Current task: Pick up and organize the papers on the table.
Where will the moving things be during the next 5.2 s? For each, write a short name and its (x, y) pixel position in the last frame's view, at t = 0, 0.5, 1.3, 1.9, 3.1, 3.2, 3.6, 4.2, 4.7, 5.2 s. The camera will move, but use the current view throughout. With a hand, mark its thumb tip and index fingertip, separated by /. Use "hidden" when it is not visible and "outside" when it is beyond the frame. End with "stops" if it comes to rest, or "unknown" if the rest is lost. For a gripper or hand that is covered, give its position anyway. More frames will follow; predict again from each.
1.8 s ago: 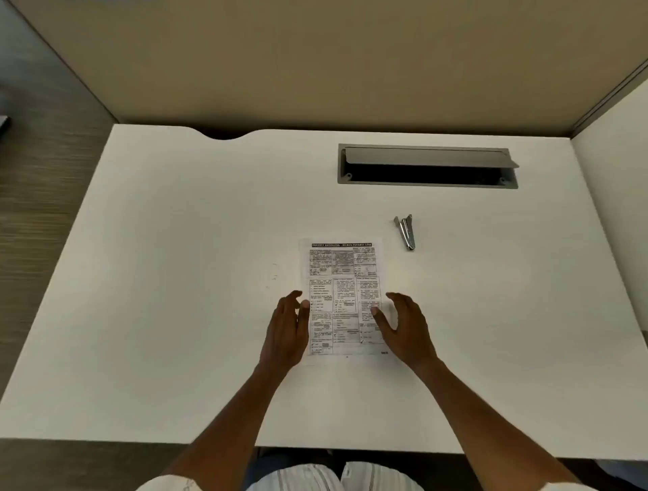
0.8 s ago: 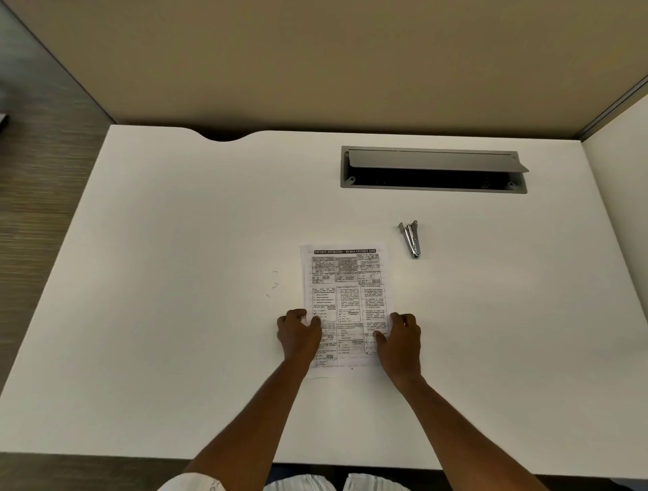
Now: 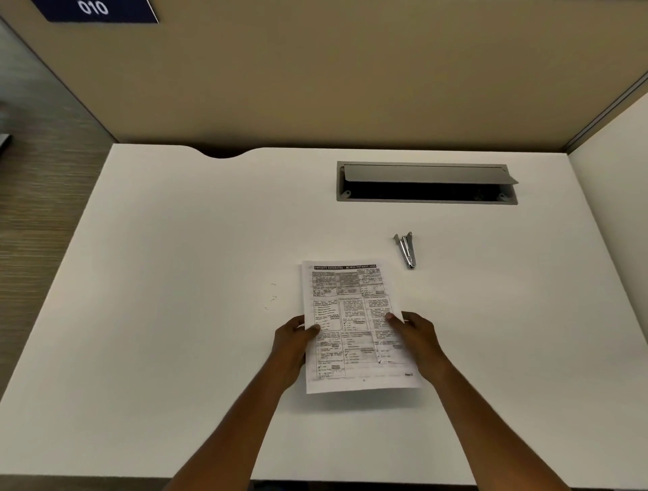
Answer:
printed paper sheets: (353, 324) (361, 306) (358, 317) (324, 299) (362, 338) (355, 322) (349, 339) (351, 346) (344, 339) (340, 336)
left hand: (320, 329)/(318, 319) (302, 265)/(306, 260) (285, 228)/(292, 227) (310, 264)/(318, 256) (310, 294)/(312, 285) (307, 297)/(311, 290) (311, 312)/(307, 303) (317, 322)/(300, 297) (368, 331)/(351, 293) (371, 322)/(349, 288)
right hand: (386, 316)/(388, 316) (405, 303)/(407, 285) (416, 310)/(415, 294) (373, 301)/(412, 260) (431, 274)/(420, 264) (417, 286)/(409, 275) (394, 311)/(393, 311) (386, 329)/(389, 321) (396, 303)/(406, 306) (397, 257)/(410, 252)

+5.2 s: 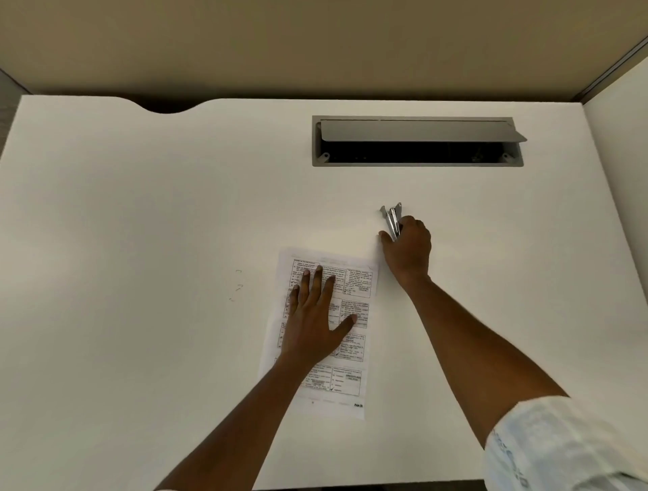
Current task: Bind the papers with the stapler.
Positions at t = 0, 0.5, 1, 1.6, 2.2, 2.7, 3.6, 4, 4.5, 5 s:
printed paper sheets: (321, 329) (321, 329) (321, 329) (321, 329) (321, 329) (321, 329) (337, 343) (344, 349) stops
small metal stapler: (393, 221) (381, 245) (397, 281) (395, 283) (388, 282) (387, 297) (375, 289) (364, 286) (360, 282) (365, 282)
left hand: (354, 312)/(328, 272) (358, 316)/(336, 271) (363, 319)/(339, 274) (364, 310)/(347, 267) (364, 311)/(349, 267) (364, 311)/(348, 267) (362, 300)/(349, 266) (361, 304)/(345, 267) stops
right hand: (385, 234)/(399, 227) (379, 261)/(391, 244) (384, 286)/(385, 277) (382, 285)/(393, 277) (383, 282)/(392, 275) (381, 302)/(390, 285) (371, 291)/(375, 286) (362, 285)/(361, 276) (358, 281)/(358, 282) (361, 279)/(360, 283)

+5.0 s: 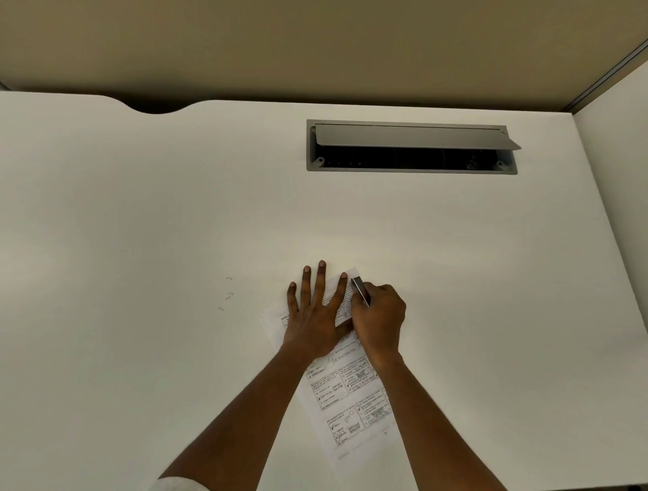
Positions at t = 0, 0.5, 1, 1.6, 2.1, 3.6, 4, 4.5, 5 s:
printed paper sheets: (337, 360) (337, 360) (337, 360) (328, 357) (308, 346) (296, 341) stops
small metal stapler: (361, 291) (357, 290) (357, 289) (388, 294) (393, 298) (379, 293) (385, 291) (378, 291) (384, 291)
left hand: (358, 319)/(340, 272) (359, 327)/(340, 273) (361, 326)/(341, 272) (357, 333)/(363, 273) (368, 328)/(348, 276) (370, 313)/(359, 274) (370, 314)/(356, 272) stops
right hand: (357, 287)/(355, 292) (356, 287)/(353, 295) (355, 279)/(353, 291) (381, 290)/(381, 300) (390, 300)/(386, 294) (376, 294)/(376, 286) (389, 293)/(383, 284) (381, 292)/(372, 284) (394, 295)/(385, 287)

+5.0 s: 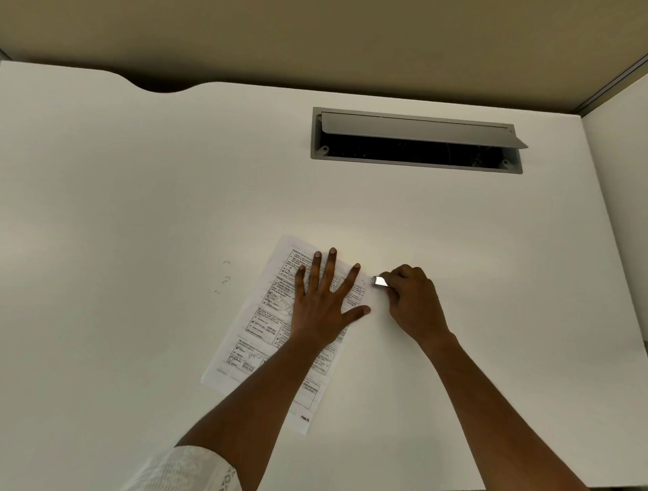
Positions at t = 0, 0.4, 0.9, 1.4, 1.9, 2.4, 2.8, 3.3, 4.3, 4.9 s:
left hand: (366, 305)/(352, 261) (366, 305)/(355, 266) (366, 305)/(356, 265) (366, 305)/(357, 266) (366, 304)/(357, 265) (364, 298)/(356, 265) (361, 286)/(357, 271) stops
right hand: (392, 287)/(383, 278) (384, 286)/(375, 277) (380, 281)/(369, 277) (383, 286)/(374, 277) (383, 289)/(377, 280) (382, 285)/(374, 276) (382, 286)/(373, 276) (379, 282)/(370, 273) (376, 286)/(370, 273) (373, 279)/(373, 270)

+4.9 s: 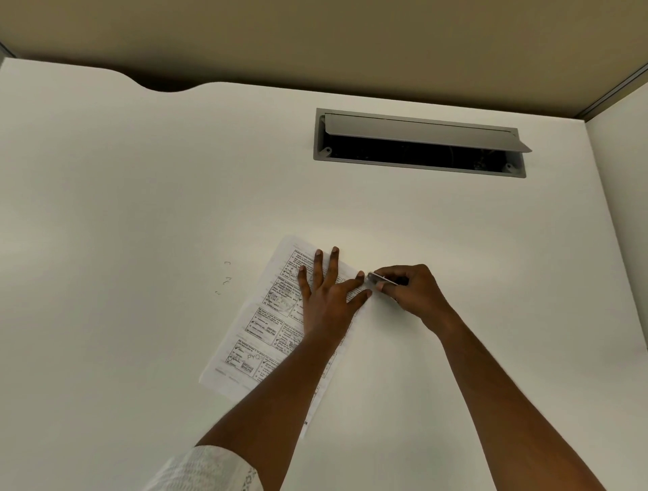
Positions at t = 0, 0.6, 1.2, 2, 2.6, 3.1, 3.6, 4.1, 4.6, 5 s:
right hand: (376, 282)/(376, 273) (380, 285)/(370, 275) (387, 285)/(378, 273) (385, 291)/(377, 281) (385, 287)/(375, 276) (386, 285)/(378, 273) (382, 286)/(376, 274) (380, 285)/(376, 275) (372, 279)/(373, 274) (381, 277)/(377, 269)

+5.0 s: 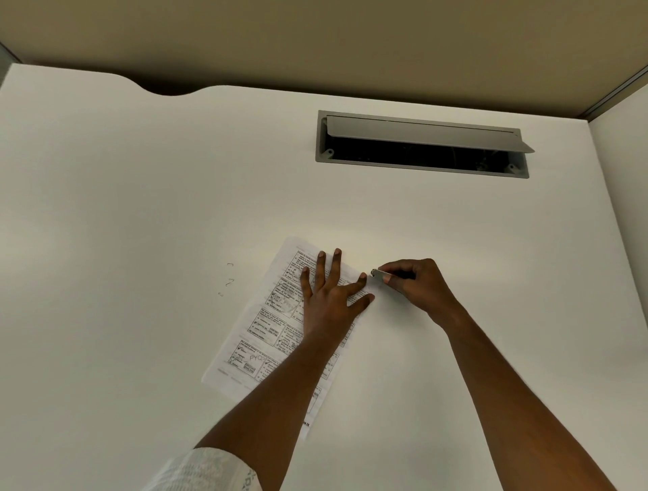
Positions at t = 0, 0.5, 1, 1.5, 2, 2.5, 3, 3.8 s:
right hand: (383, 278)/(380, 271) (385, 285)/(377, 275) (383, 283)/(379, 274) (386, 288)/(378, 278) (380, 284)/(377, 274) (380, 284)/(379, 276) (388, 290)/(380, 278) (391, 295)/(380, 285)

